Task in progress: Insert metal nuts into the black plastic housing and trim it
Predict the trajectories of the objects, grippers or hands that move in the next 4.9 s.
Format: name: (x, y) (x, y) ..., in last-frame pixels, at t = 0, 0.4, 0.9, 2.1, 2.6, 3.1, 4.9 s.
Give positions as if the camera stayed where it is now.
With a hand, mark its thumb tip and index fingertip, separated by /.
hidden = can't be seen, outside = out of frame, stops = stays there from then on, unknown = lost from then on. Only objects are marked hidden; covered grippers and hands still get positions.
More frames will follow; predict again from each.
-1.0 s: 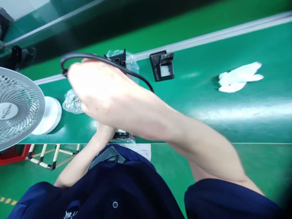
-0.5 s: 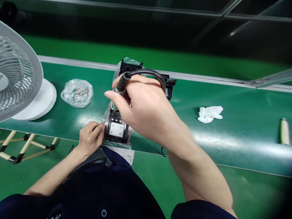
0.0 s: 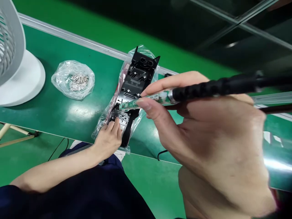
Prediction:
soldering iron with clear handle: (157, 99) (145, 94) (143, 93) (146, 95) (137, 99) (131, 95) hidden
left hand: (115, 129)/(117, 125) (116, 124)/(118, 117) (117, 127)/(120, 122) (137, 116)/(136, 105) (139, 112)/(147, 112) (135, 109)/(143, 109) (111, 114)/(114, 112)
right hand: (141, 96)/(149, 100) (146, 95)/(145, 88) (153, 87)/(150, 86) (152, 104)/(149, 99) (140, 134)/(135, 132) (130, 126)/(132, 127) unknown

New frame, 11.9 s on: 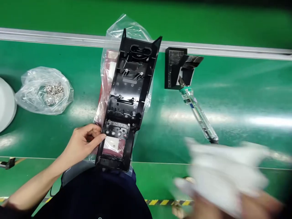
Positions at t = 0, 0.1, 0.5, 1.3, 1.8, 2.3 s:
black plastic housing: (126, 102) (127, 101) (127, 94) (128, 89) stops
white cloth glove: hidden hidden (119, 120) (131, 123) (119, 118) (120, 121)
left hand: (104, 134)/(100, 135) (104, 134)/(100, 134) (104, 132)/(99, 137) (108, 131)/(101, 136) (108, 133)/(100, 140) (110, 133)/(101, 139)

